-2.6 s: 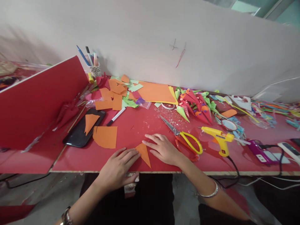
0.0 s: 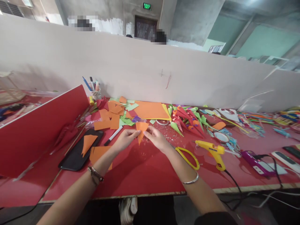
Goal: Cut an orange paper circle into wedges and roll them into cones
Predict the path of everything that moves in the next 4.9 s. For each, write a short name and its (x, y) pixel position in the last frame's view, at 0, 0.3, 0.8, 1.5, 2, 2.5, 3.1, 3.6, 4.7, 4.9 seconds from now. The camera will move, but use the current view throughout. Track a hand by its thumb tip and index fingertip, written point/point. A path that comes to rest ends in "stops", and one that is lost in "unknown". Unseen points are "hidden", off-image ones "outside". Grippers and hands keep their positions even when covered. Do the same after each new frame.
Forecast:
orange paper cone: (142, 130) (140, 129) (140, 129) (139, 130) (138, 130) (138, 130) (130, 133) (134, 138) (143, 141) (142, 141)
left hand: (141, 131)/(136, 141) (141, 130)/(138, 140) (140, 132)/(138, 141) (139, 131)/(137, 141) (138, 131)/(135, 140) (137, 131)/(135, 140) (140, 136)/(134, 139) (141, 140)/(139, 140) (141, 146)/(138, 146) (141, 146)/(138, 145)
right hand: (144, 132)/(143, 132) (142, 134)/(140, 141) (140, 138)/(139, 144) (139, 141)/(138, 146) (139, 142)/(139, 147) (138, 143)/(136, 147) (139, 142)/(139, 132) (141, 144)/(136, 133) (138, 145)/(138, 144) (137, 146)/(138, 139)

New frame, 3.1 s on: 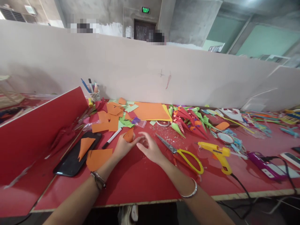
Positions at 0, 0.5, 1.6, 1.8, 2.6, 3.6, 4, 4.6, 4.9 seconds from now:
orange paper cone: (129, 135) (134, 140) (142, 144) (142, 144) (138, 141) (84, 133) (88, 135) (85, 138) (89, 137)
orange paper wedge: (98, 159) (98, 159) (98, 159) (98, 159) (98, 159) (98, 159) (98, 159) (102, 158) (122, 158)
left hand: (139, 138)/(133, 141) (141, 142)/(139, 142) (140, 149)/(137, 149) (140, 149)/(137, 148) (140, 146)/(137, 144) (88, 137)/(80, 143) (90, 141)/(83, 139) (89, 146)/(86, 134) (121, 177)/(127, 154)
right hand: (138, 145)/(139, 134) (140, 146)/(135, 135) (137, 148)/(137, 147) (136, 149)/(137, 141) (144, 136)/(145, 144) (140, 143)/(141, 153) (131, 152)/(129, 151) (104, 159)/(104, 147) (129, 153)/(126, 147)

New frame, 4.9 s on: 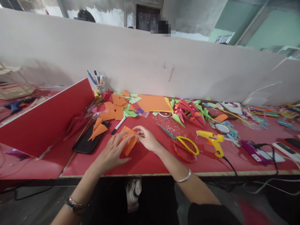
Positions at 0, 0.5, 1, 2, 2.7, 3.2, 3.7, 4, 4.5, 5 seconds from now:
orange paper wedge: (128, 140) (147, 155) (146, 152) (145, 152) (145, 152) (145, 152) (145, 151) (145, 151) (144, 152) (147, 156)
left hand: (129, 154)/(133, 137) (139, 165)/(146, 161) (142, 160)/(143, 161) (140, 156)/(136, 161) (139, 156)/(136, 162) (136, 159)/(135, 159) (134, 163)/(146, 158) (140, 169)/(145, 159) (135, 168)/(138, 160) (131, 166)/(138, 160)
right hand: (135, 136)/(132, 131) (156, 162)/(152, 154) (155, 158)/(154, 157) (153, 154)/(155, 157) (155, 154)/(156, 156) (158, 154)/(156, 155) (158, 158)/(151, 156) (152, 166)/(145, 160) (154, 164)/(146, 159) (162, 160)/(154, 153)

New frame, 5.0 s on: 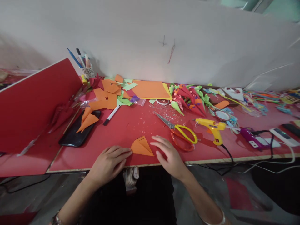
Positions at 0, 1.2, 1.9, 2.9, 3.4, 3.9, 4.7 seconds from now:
orange paper wedge: (142, 147) (144, 154) (144, 150) (142, 150) (143, 149) stops
left hand: (124, 158)/(132, 152) (138, 167)/(141, 156) (136, 156)/(135, 157) (132, 154)/(130, 153) (137, 156)/(136, 153) (136, 152)/(135, 152) (134, 152)/(134, 153)
right hand: (158, 151)/(150, 145) (146, 168)/(142, 156) (146, 153)/(147, 155) (146, 149)/(149, 154) (146, 149)/(148, 153) (146, 148)/(148, 152) (156, 151)/(152, 149)

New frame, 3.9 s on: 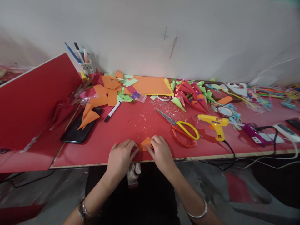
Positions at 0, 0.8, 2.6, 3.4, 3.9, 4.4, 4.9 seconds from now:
orange paper wedge: (145, 144) (146, 145) (139, 135) (139, 125) (135, 125) (134, 123) (134, 123)
yellow hot glue gun: (216, 123) (216, 123) (216, 123) (216, 119) (162, 103) (148, 116) (147, 118)
left hand: (137, 148)/(136, 149) (136, 148)/(136, 149) (139, 150)/(143, 138) (138, 130)/(141, 117) (133, 116)/(138, 108) (131, 114)/(134, 109) (132, 114)/(135, 111)
right hand: (147, 144)/(150, 148) (157, 147)/(154, 145) (200, 213)/(197, 217) (217, 126)/(217, 125) (161, 111)/(167, 105) (151, 120)/(152, 116) (154, 120)/(153, 117)

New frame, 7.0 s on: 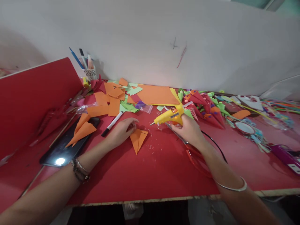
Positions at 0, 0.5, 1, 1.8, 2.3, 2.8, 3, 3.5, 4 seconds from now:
orange paper wedge: (138, 139) (138, 139) (138, 141) (140, 149) (137, 148) (136, 148) stops
yellow hot glue gun: (170, 116) (234, 132) (232, 138) (234, 140) stops
left hand: (135, 128)/(139, 124) (134, 128)/(138, 123) (137, 128)/(139, 122) (140, 138)/(141, 135) (137, 137)/(139, 134) stops
right hand: (172, 123)/(176, 120) (231, 139)/(239, 144) (236, 152)/(242, 149) (154, 147)/(143, 130) (142, 144)/(140, 127) (142, 143)/(142, 146) (142, 148)/(140, 148) (142, 156)/(136, 155) (141, 158)/(133, 156)

